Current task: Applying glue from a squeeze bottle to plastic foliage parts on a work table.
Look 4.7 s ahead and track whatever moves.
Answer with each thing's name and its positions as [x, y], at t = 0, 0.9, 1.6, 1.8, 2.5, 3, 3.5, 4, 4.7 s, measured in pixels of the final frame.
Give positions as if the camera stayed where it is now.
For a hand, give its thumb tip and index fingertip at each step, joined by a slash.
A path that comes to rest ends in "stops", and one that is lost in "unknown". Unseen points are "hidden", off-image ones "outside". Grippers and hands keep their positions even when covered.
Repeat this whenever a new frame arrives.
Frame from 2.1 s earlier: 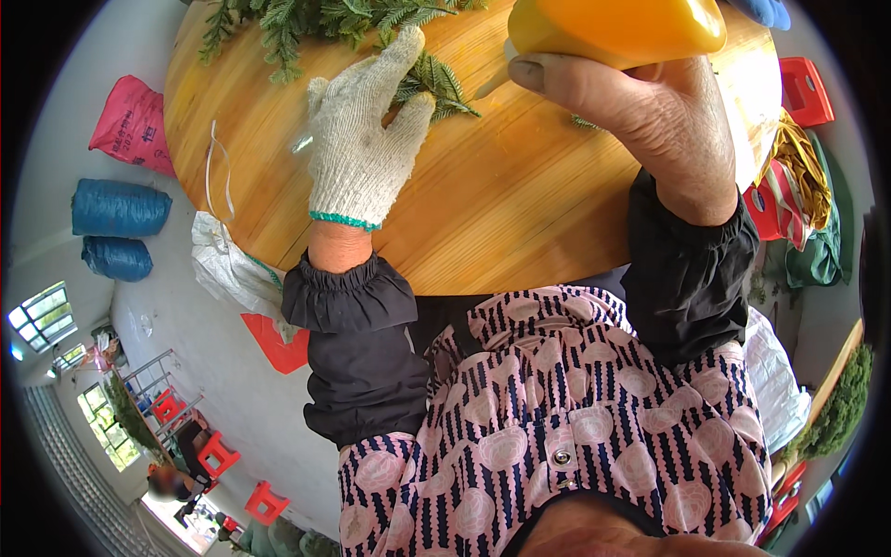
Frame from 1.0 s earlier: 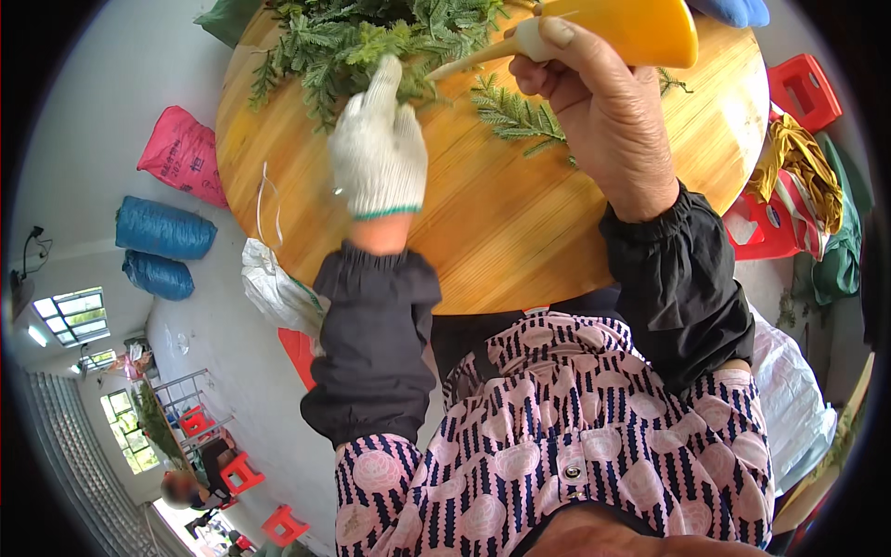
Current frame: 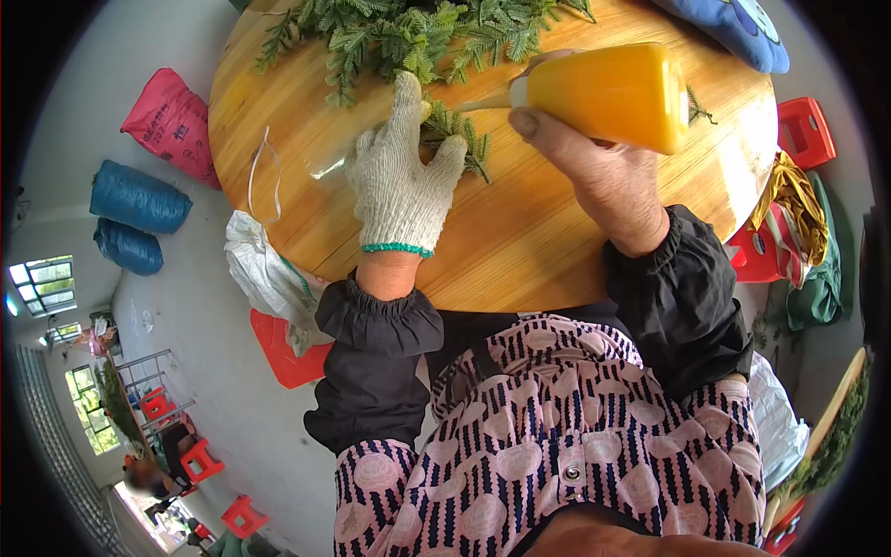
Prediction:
yellow squeeze glue bottle: [599, 95] [533, 72] [528, 70] [517, 75] [545, 78] [556, 86] [574, 97] [585, 109] [596, 114]
left hand: [454, 145]/[408, 83] [459, 146]/[382, 85] [458, 148]/[393, 87] [451, 148]/[391, 88] [450, 151]/[400, 90] [450, 151]/[410, 90] stops
right hand: [511, 137]/[513, 103] [459, 124]/[477, 88] [453, 125]/[467, 88] [450, 129]/[460, 92] [469, 135]/[482, 101] [485, 133]/[494, 43] [506, 154]/[506, 81] [540, 181]/[523, 80] [526, 179]/[522, 77]

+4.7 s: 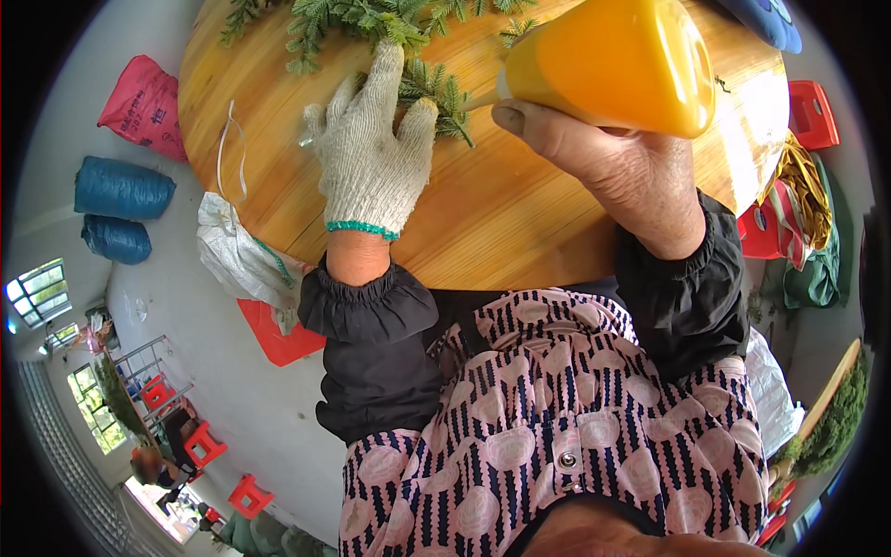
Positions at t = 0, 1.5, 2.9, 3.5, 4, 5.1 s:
yellow squeeze glue bottle: [608, 67] [551, 33] [543, 35] [737, 51] [649, 18] [668, 28]
green plastic fir sprig: [437, 97] [439, 97] [439, 96] [558, 75] [640, 86] [640, 86]
green plastic fir sprig: hidden hidden hidden hidden [339, 39] [411, 131]
left hand: [423, 107]/[390, 49] [429, 119]/[389, 55] [430, 117]/[389, 53] [524, 110]/[469, 28] [346, 77]/[287, 51] [340, 121]/[301, 88]
right hand: [522, 139]/[518, 22] [459, 87]/[469, 42] [464, 75]/[468, 35] [658, 12]/outside [633, 10]/[590, 1] [633, 18]/[598, 1]

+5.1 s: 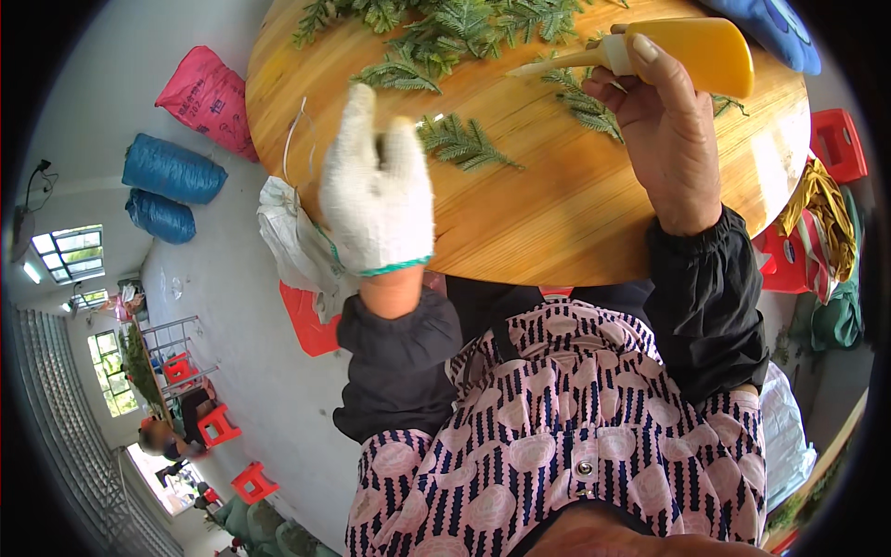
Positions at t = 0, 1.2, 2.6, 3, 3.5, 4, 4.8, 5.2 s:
yellow squeeze glue bottle: [682, 56] [529, 35] [518, 53] [536, 58] [551, 67] [557, 75] [580, 80] [589, 88]
left hand: [402, 127]/[370, 94] [465, 152]/[416, 98] [466, 151]/[427, 107] [463, 151]/[432, 110] [450, 152]/[428, 115] [449, 152]/[426, 113] stops
right hand: [651, 48]/[623, 33] [467, 89]/[475, 1] [456, 103]/[461, 23] [475, 109]/[488, 20] [486, 113]/[489, 38] [490, 133]/[493, 31] [508, 146]/[502, 36] [518, 153]/[508, 50]

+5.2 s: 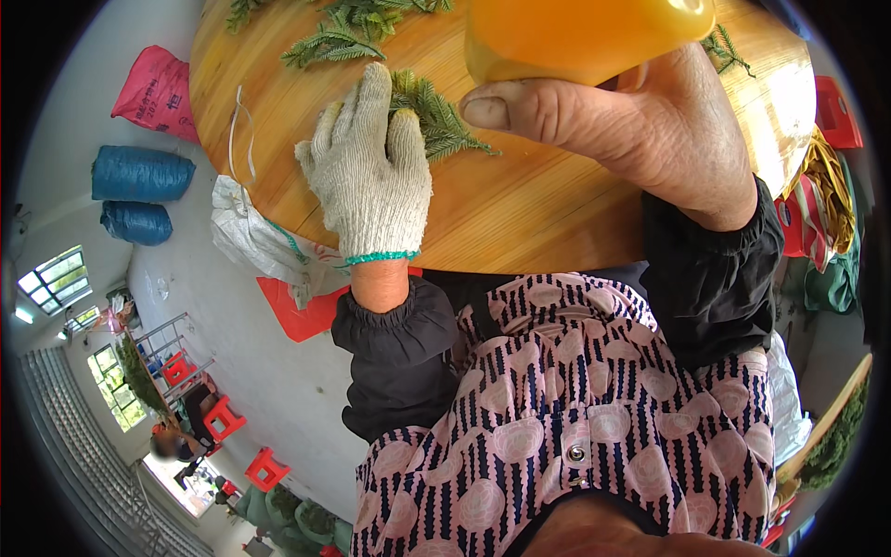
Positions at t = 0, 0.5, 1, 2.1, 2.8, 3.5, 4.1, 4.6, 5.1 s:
yellow squeeze glue bottle: [585, 35] [599, 43] hidden outside [655, 0] [676, 11] [699, 4] [587, 14] [597, 10]
green plastic fir sprig: [436, 118] [435, 119] [525, 80] stops
green plastic fir sprig: [333, 47] [333, 47] [333, 47] [333, 47] [409, 119] [415, 125] [425, 107] [433, 107] [427, 119]
left hand: [407, 119]/[377, 78] [407, 119]/[376, 77] [484, 72]/[403, 21] [326, 136]/[278, 99] [393, 119]/[386, 63] [387, 123]/[391, 61] [426, 114]/[400, 41] [437, 122]/[393, 47] [408, 110]/[399, 40]
right hand: [490, 125]/outside [411, 47]/outside unknown

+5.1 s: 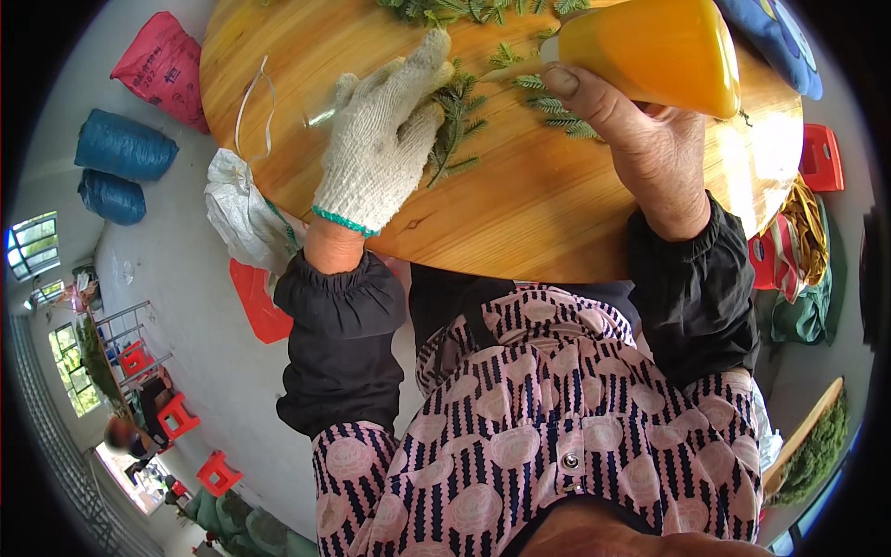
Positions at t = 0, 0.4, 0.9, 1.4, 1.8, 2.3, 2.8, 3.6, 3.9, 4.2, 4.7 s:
yellow squeeze glue bottle: [647, 53] [681, 57] [709, 67] [683, 74] [621, 57] [600, 52] [618, 59] [633, 69] [639, 76] [636, 81] [695, 93]
green plastic fir sprig: [454, 123] [469, 124] [464, 122] [464, 121] [471, 114] [474, 113] [474, 114] [478, 122] [480, 120] [469, 124] [489, 119]
left hand: [435, 111]/[444, 40] [457, 122]/[464, 62] [439, 110]/[445, 35] [457, 115]/[434, 39] [461, 106]/[423, 28] [464, 109]/[425, 32] [463, 107]/[426, 31] [460, 111]/[452, 49] [454, 110]/[455, 52] [437, 115]/[439, 53] [459, 107]/[453, 53]
right hand: [556, 89]/[581, 17] [580, 84]/[605, 22] [599, 71]/[615, 31] [580, 91]/[591, 9] [533, 92]/[549, 12] [525, 91]/[524, 8] [530, 100]/[538, 16] [549, 110]/[551, 45] [546, 116]/[545, 42] [541, 146]/[523, 28] [600, 129]/[606, 75]

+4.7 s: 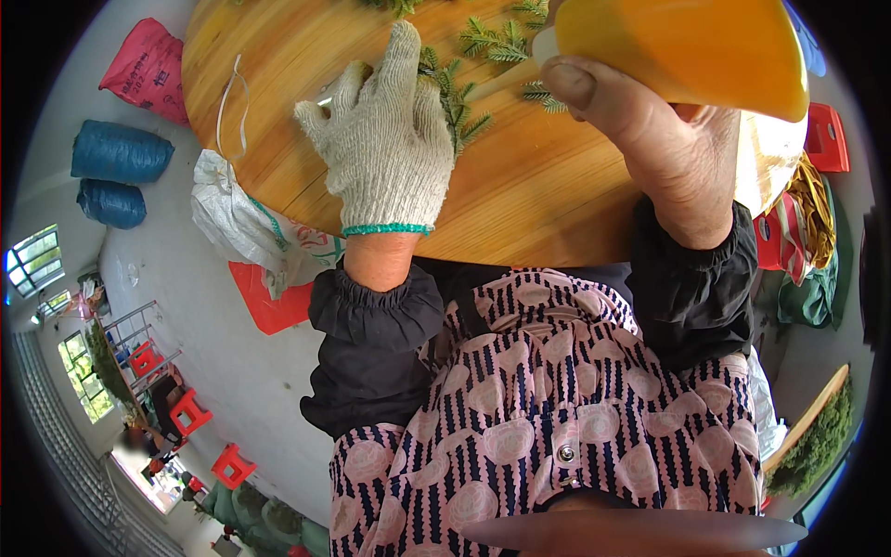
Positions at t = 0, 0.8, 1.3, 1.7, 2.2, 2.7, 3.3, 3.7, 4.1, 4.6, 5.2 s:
yellow squeeze glue bottle: [675, 53] [621, 50] [604, 56] [600, 59] [604, 53] [620, 67] [646, 87] [672, 96] hidden [820, 94] [809, 87]
green plastic fir sprig: [454, 103] [443, 101] [441, 104] [439, 107] [443, 103] [441, 103] [442, 102] [450, 106] [490, 97] [613, 21] [626, 36]
left hand: [422, 93]/[409, 38] [411, 99]/[414, 34] [403, 97]/[409, 44] [403, 97]/[411, 45] [408, 99]/[414, 45] [411, 97]/[406, 43] [411, 101]/[404, 46] [415, 95]/[419, 32] [435, 89]/[448, 30] [549, 9]/outside outside
right hand: [564, 104]/[566, 41] [510, 85]/[507, 11] [498, 129]/[469, 38] [505, 133]/[477, 14] [509, 107]/outside [523, 140]/[510, 19] [561, 195]/[542, 28] [521, 131]/outside unknown

